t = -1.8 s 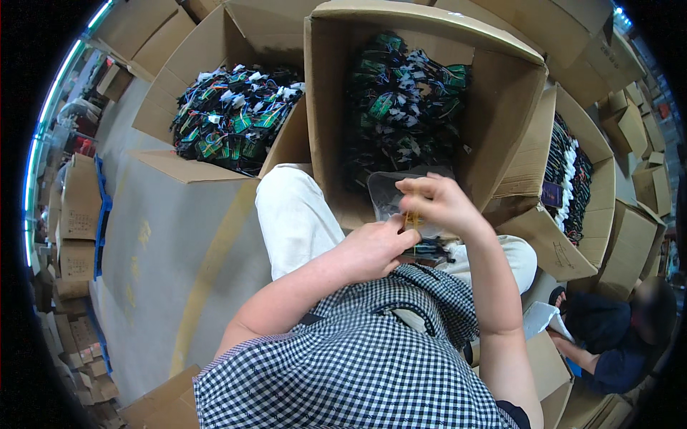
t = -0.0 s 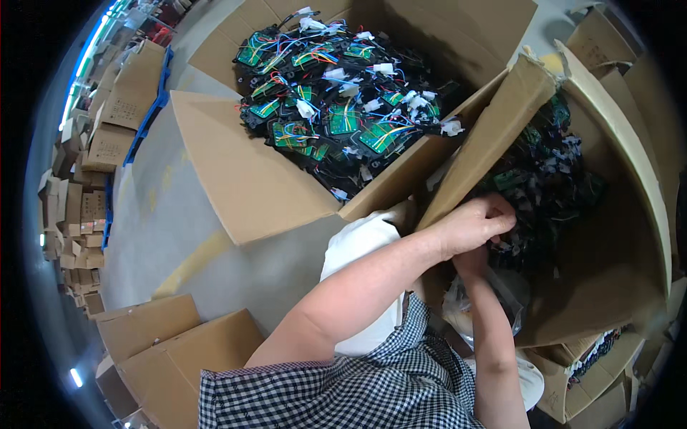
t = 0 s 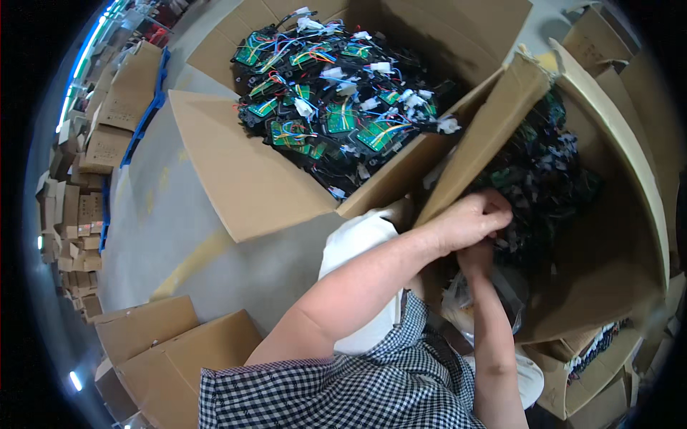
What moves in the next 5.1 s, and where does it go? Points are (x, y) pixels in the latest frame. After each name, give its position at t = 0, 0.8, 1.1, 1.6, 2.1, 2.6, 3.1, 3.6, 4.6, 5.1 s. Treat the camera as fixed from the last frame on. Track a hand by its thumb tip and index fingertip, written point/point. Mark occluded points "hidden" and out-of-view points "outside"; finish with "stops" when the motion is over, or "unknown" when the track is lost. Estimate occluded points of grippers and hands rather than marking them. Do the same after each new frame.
black modules with green circuit board and wires: hidden (488, 330) (470, 308) (454, 281) (467, 303) (474, 327) (476, 337) (470, 342) hidden hidden
yellow rubber band: hidden hidden hidden hidden (488, 320) (480, 346) (474, 368) (499, 369) hidden hidden
left hand: (511, 217)/(511, 211) (476, 333)/(491, 299) (468, 336)/(475, 305) (454, 303)/(456, 279) (461, 325)/(469, 302) (465, 348)/(471, 329) (463, 360)/(479, 343) (455, 349)/(481, 337) (321, 180)/(402, 159) (518, 250)/(518, 242)
right hand: (463, 230)/(472, 219) (497, 345)/(531, 309) (520, 320)/(538, 310) (469, 303)/(472, 300) (489, 326)/(489, 321) (479, 351)/(481, 343) (491, 376)/(492, 371) (488, 381)/(515, 340) (531, 322)/(534, 311) (453, 217)/(457, 206)

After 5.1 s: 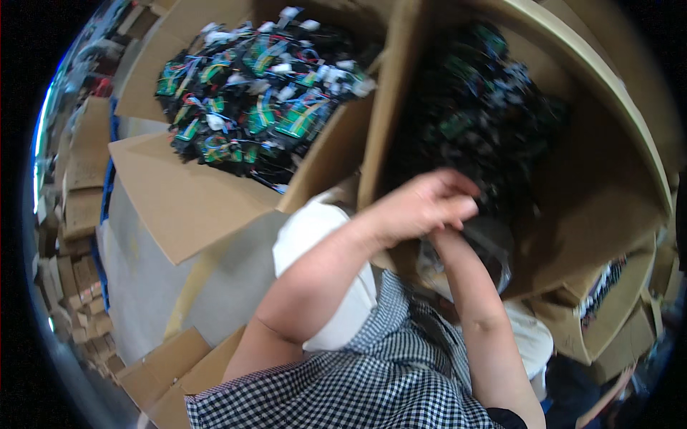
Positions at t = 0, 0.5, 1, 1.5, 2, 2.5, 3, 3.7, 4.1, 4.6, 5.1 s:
black modules with green circuit board and wires: hidden hidden (457, 242) (473, 332) (480, 349) (452, 341) (405, 265) (397, 275) (402, 291) (405, 299) (424, 299)
yellow rubber band: hidden hidden hidden hidden hidden hidden hidden hidden hidden (429, 261) (438, 290)
left hand: (472, 204)/(475, 194) (463, 204)/(469, 186) (443, 304)/(459, 208) (464, 366)/(488, 291) (454, 345)/(465, 287) (450, 360)/(468, 314) (415, 289)/(406, 258) (402, 291)/(403, 271) (404, 308)/(411, 285) (408, 315)/(414, 295) (423, 316)/(424, 293)
right hand: (407, 184)/(410, 171) (476, 232)/(478, 222) (452, 277)/(461, 260) (488, 326)/(507, 297) (504, 344)/(517, 328) (461, 344)/(485, 313) (487, 264)/(487, 248) (436, 268)/(437, 260) (430, 264)/(435, 258) (431, 263)/(435, 257) (441, 287)/(442, 284)

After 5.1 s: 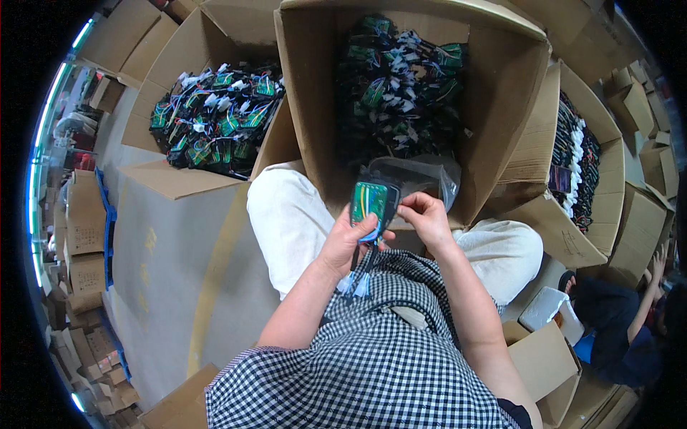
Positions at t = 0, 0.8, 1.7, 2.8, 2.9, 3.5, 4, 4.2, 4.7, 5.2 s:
black modules with green circuit board and wires: (372, 204) (388, 200) (232, 117) hidden hidden hidden hidden hidden hidden hidden
black modules with green circuit board and wires: hidden hidden hidden hidden hidden (438, 129) (383, 183) (402, 190) (388, 196) (379, 185)
yellow rubber band: (397, 213) (452, 175) hidden hidden hidden hidden hidden hidden hidden hidden
left hand: (374, 215)/(374, 204) (385, 219)/(383, 196) (233, 143)/(257, 130) (392, 166)/(385, 157) (390, 167)/(384, 156) (395, 148)/(397, 159) (378, 178)/(378, 152) (391, 191)/(378, 156) (389, 216)/(385, 180) (373, 194)/(368, 180)
right hand: (399, 209)/(399, 208) (465, 223)/(444, 168) (492, 151)/(492, 141) (434, 108)/(429, 92) (433, 119)/(428, 104) (459, 134)/(454, 122) (421, 212)/(424, 188) (404, 201)/(411, 177) (419, 202)/(432, 170) (405, 175)/(404, 164)

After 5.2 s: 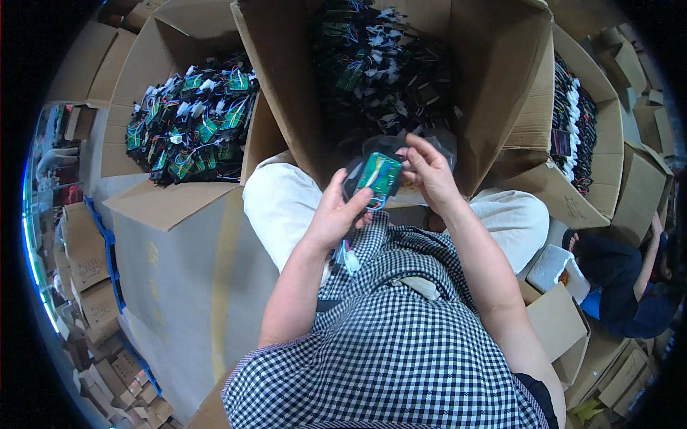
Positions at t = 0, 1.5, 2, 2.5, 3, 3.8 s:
black modules with green circuit board and wires: (377, 178) (352, 187) (369, 188) (377, 206) (388, 207) (364, 193)
yellow rubber band: hidden (414, 184) (403, 189) (413, 206) (436, 192) hidden
left hand: (372, 190)/(364, 173) (352, 199)/(350, 192) (365, 201)/(368, 187) (366, 225)/(382, 205) (376, 220)/(379, 195) (353, 218)/(349, 198)
right hand: (402, 159)/(399, 146) (419, 188)/(421, 183) (407, 185)/(410, 182) (424, 198)/(430, 192) (510, 225)/(482, 173) (450, 167)/(442, 144)

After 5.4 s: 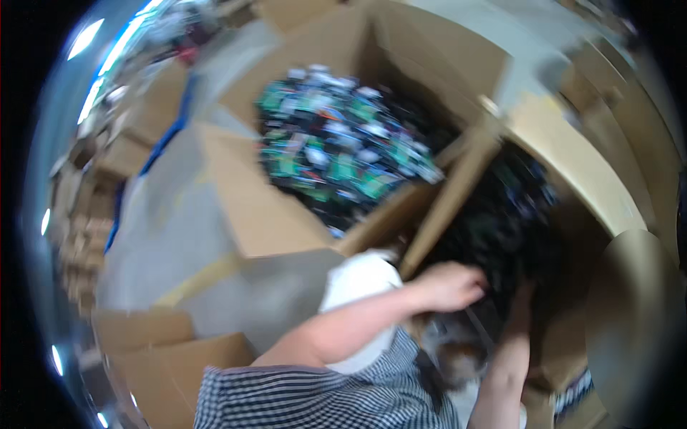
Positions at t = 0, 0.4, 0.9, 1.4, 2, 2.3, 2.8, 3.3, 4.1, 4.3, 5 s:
black modules with green circuit board and wires: hidden hidden (452, 321) (379, 320) (434, 338) (443, 357) (423, 353) (452, 383) (434, 346) (433, 315) (355, 159)
yellow rubber band: hidden hidden hidden hidden hidden hidden (456, 383) (467, 357) hidden hidden hidden
left hand: (479, 292)/(478, 284) (477, 273)/(475, 257) (442, 345)/(441, 312) (380, 351)/(381, 318) (423, 358)/(430, 334) (427, 378)/(443, 352) (409, 373)/(426, 351) (417, 394)/(435, 384) (411, 366)/(415, 344) (414, 333)/(410, 306) (342, 192)/(347, 169)
right hand: (524, 268)/(526, 265) (522, 257)/(538, 248) (454, 330)/(462, 315) (449, 331)/(453, 326) (455, 333)/(461, 327) (451, 353)/(460, 343) (487, 410)/(479, 397) (500, 354)/(481, 339) (491, 365)/(510, 335) (490, 352)/(496, 335) (479, 344)/(483, 332)

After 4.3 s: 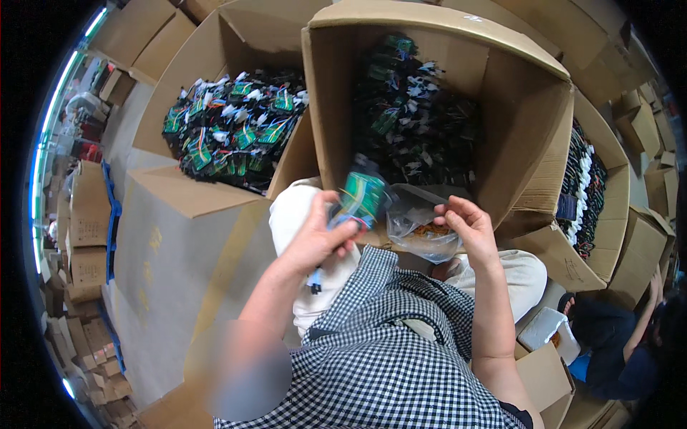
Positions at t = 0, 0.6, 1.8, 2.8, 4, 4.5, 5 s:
black modules with green circuit board and wires: (362, 196) (232, 102) hidden hidden hidden hidden hidden
black modules with green circuit board and wires: hidden hidden hidden (401, 212) (400, 201) (363, 235) (389, 228)
left hand: (351, 218)/(339, 200) (232, 128)/(231, 112) (402, 182)/(398, 172) (406, 217)/(411, 208) (398, 215)/(400, 190) (358, 242)/(365, 228) (377, 234)/(388, 220)
right hand: (449, 213)/(446, 197) (440, 218)/(438, 206) (454, 121)/(453, 100) (409, 224)/(403, 193) (423, 188)/(422, 175) (428, 242)/(427, 241) (439, 233)/(440, 227)

